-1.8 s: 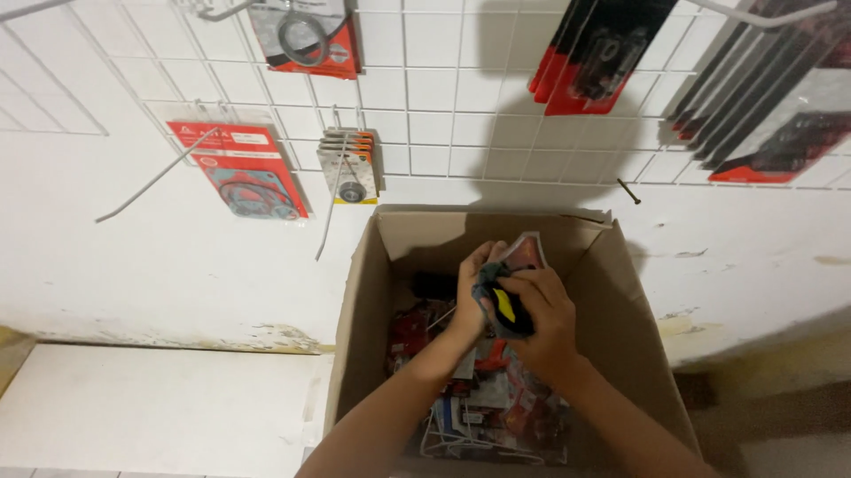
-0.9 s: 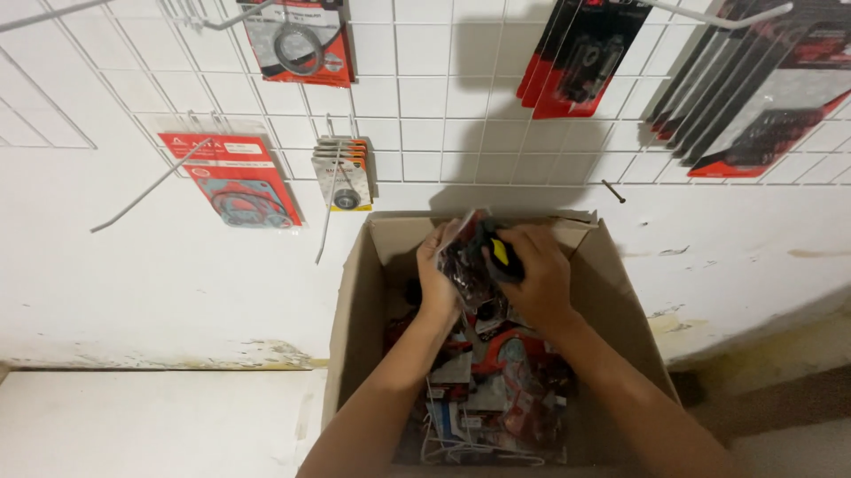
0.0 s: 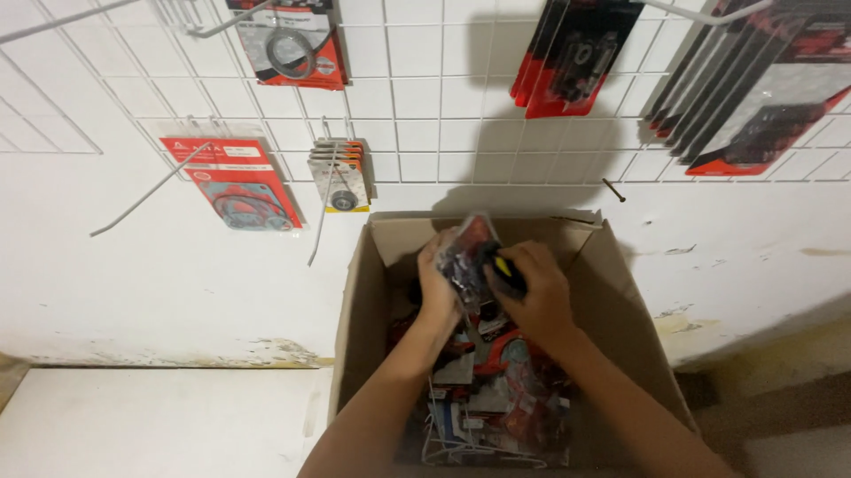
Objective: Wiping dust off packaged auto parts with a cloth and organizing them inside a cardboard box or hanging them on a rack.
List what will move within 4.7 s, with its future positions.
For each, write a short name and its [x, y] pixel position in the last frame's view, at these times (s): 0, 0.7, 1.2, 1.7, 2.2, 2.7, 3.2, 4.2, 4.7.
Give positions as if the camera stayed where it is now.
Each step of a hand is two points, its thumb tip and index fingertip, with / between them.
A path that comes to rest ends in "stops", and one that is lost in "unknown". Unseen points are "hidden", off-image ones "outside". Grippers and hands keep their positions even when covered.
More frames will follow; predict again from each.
red and clear plastic parts packet: [467, 260] [476, 266] [479, 254] [481, 245] [452, 248] [465, 262] [478, 287] [481, 278] [478, 288]
dark gray and yellow cloth: [504, 271] [488, 283] [504, 281] [566, 239] [494, 263] [482, 302] [511, 274] [485, 311] [506, 292]
left hand: [457, 230]/[467, 240] [464, 235]/[470, 252] [463, 236]/[472, 245] [443, 212]/[459, 203] [411, 230]/[444, 203] [439, 245]/[482, 234] [450, 242]/[492, 260] [458, 249]/[497, 268] [462, 243]/[499, 266]
right hand: [488, 278]/[501, 254] [481, 302]/[486, 272] [467, 283]/[489, 261] [532, 222]/[565, 204] [506, 293]/[494, 251] [490, 333]/[471, 292] [516, 315]/[498, 271] [500, 349]/[473, 302] [510, 332]/[498, 298]

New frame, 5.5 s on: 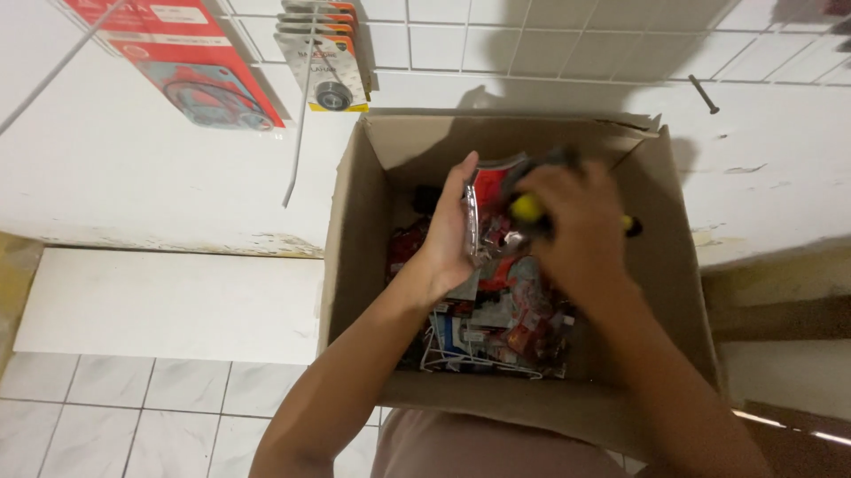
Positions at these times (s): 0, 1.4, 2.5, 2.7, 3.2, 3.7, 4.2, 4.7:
red and clear plastic parts packet: [493, 210] hidden hidden [515, 222] [505, 186] [480, 184] [475, 178] [474, 178]
dark gray and yellow cloth: [535, 199] [514, 216] [528, 211] [559, 191] [520, 221] [510, 235] [511, 238] [531, 225]
left hand: [475, 155]/[520, 182] [492, 170]/[524, 183] [499, 168]/[520, 163] [503, 163]/[528, 165] [484, 158]/[526, 184] [439, 145]/[501, 158] [415, 150]/[488, 136] [416, 143]/[484, 130]
right hand: [540, 244]/[519, 202] [525, 250]/[507, 197] [529, 231]/[518, 196] [546, 211]/[536, 181] [507, 239]/[494, 217] [490, 248]/[481, 237] [485, 272]/[483, 238] [508, 260]/[506, 222]

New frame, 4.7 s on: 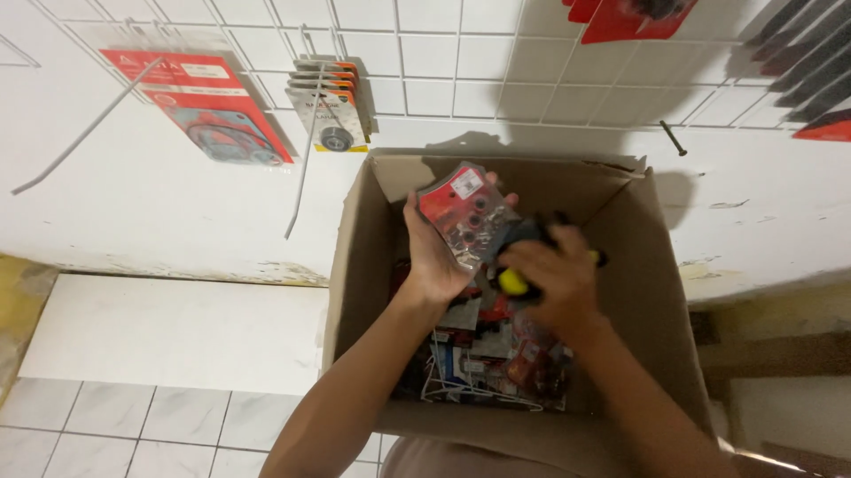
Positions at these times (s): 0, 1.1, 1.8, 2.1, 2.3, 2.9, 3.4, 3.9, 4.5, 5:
red and clear plastic parts packet: [468, 216] [505, 254] [490, 242] [503, 228] [506, 252] [496, 233] [499, 245] [506, 234] [493, 246] [494, 249]
dark gray and yellow cloth: [524, 260] [548, 230] [527, 250] [515, 263] [559, 230] [508, 258] [540, 225] [497, 264] [525, 234] [526, 222]
left hand: [413, 185]/[477, 172] [482, 212]/[513, 240] [478, 185]/[476, 199] [475, 190]/[488, 206] [478, 190]/[480, 202] [470, 191]/[487, 200] [468, 188]/[498, 200] [478, 204]/[501, 215] [469, 183]/[505, 207] [466, 185]/[491, 201]
right hand: [503, 295]/[500, 257] [534, 251]/[525, 221] [512, 272]/[505, 254] [502, 288]/[488, 265] [540, 259]/[528, 232] [516, 301]/[493, 252] [533, 251]/[531, 194] [488, 303]/[485, 250] [528, 266]/[515, 222] [533, 250]/[521, 207]

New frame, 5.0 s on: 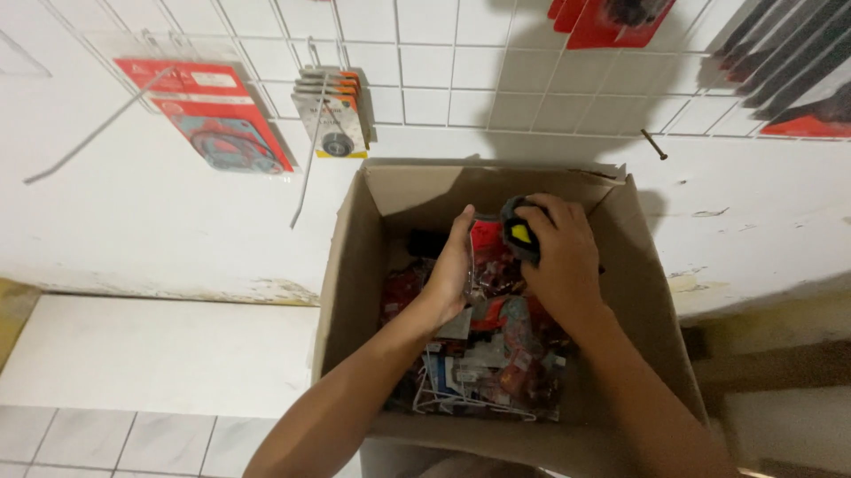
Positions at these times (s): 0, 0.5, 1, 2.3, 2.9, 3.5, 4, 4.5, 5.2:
red and clear plastic parts packet: [493, 258] [491, 262] [487, 265] hidden [513, 271] [489, 257] [494, 261] [484, 250] [495, 251]
dark gray and yellow cloth: [523, 231] [523, 244] [515, 260] [514, 257] [543, 242] [515, 268] [543, 246] [534, 258] [555, 245]
left hand: [465, 197]/[488, 214] [470, 194]/[462, 208] [459, 218]/[485, 234] [485, 233]/[498, 232] [484, 230]/[502, 261] [468, 212]/[476, 212] [456, 203]/[464, 201] [434, 214]/[466, 225] [448, 206]/[482, 218]
right hand: [530, 258]/[517, 217] [527, 269]/[511, 236] [522, 286]/[509, 252] [526, 279]/[507, 245] [542, 267]/[536, 238] [504, 283]/[505, 265] [540, 260]/[533, 240] [533, 273]/[530, 250] [548, 261]/[540, 236]

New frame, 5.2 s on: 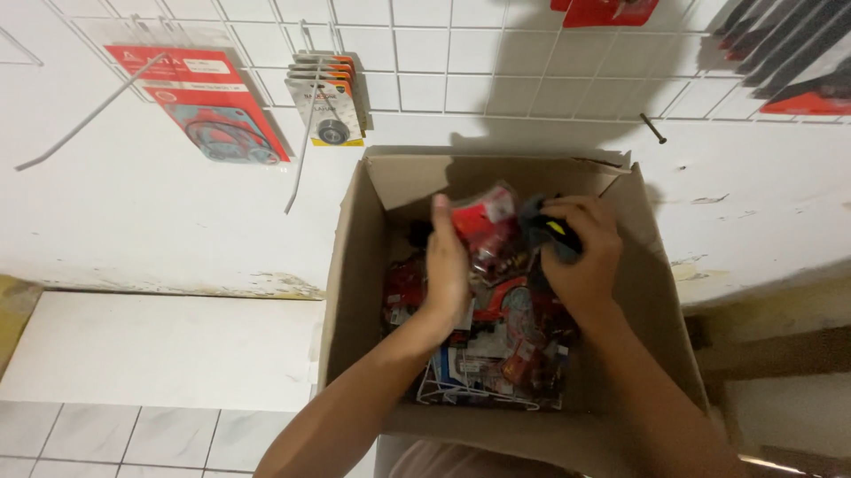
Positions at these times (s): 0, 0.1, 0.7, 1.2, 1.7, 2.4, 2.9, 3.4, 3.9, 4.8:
red and clear plastic parts packet: [489, 235] [494, 234] [495, 246] [504, 250] [502, 243] [512, 240] [503, 239] [514, 231] [501, 244] [504, 246]
dark gray and yellow cloth: [551, 230] [521, 254] [525, 233] [544, 218] [559, 231] [540, 241] [525, 245] [488, 279] [534, 233] [550, 213]
left hand: [441, 188]/[476, 202] [466, 184]/[478, 206] [471, 200]/[481, 231] [468, 203]/[479, 252] [459, 192]/[496, 225] [504, 226]/[505, 214] [497, 225]/[525, 235] [482, 221]/[499, 218] [483, 215]/[501, 209] [486, 224]/[490, 204]
right hand: [543, 246]/[536, 221] [518, 259]/[514, 236] [528, 252]/[516, 221] [541, 242]/[534, 198] [553, 226]/[564, 199] [534, 229]/[537, 208] [512, 242]/[531, 212] [492, 278]/[492, 253] [533, 243]/[531, 217] [537, 218]/[551, 200]

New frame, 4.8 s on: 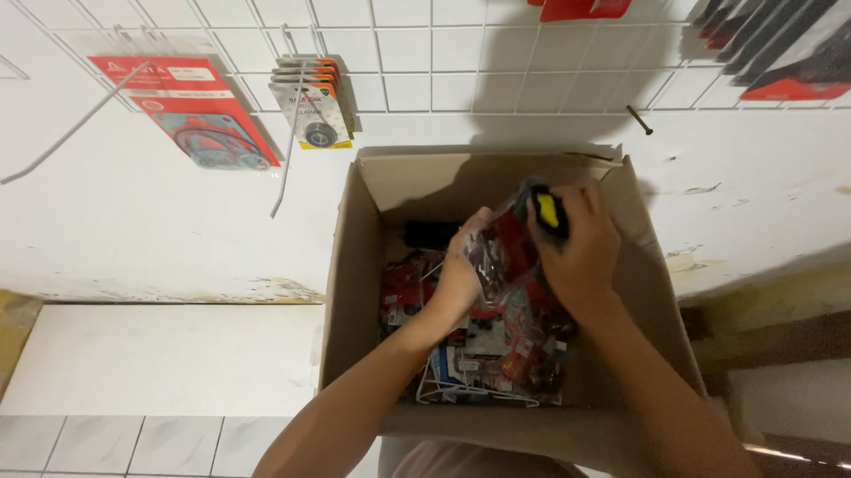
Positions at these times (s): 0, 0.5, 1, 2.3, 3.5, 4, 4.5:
red and clear plastic parts packet: [500, 248] [490, 244] [509, 228] [491, 236] [493, 211] [495, 206] [496, 192]
dark gray and yellow cloth: [544, 214] [513, 232] [491, 273] [512, 249] [512, 249] [532, 252] [481, 234]
left hand: [481, 227]/[485, 206] [476, 225]/[483, 206] [491, 223]/[492, 201] [474, 220]/[479, 200] [471, 202]/[483, 192] [476, 186]/[471, 167] [444, 175]/[492, 161]
right hand: [531, 220]/[544, 201] [515, 246]/[517, 213] [487, 277]/[490, 246] [499, 244]/[510, 231] [468, 211]/[481, 199] [501, 214]/[518, 201] [492, 250]/[486, 195]

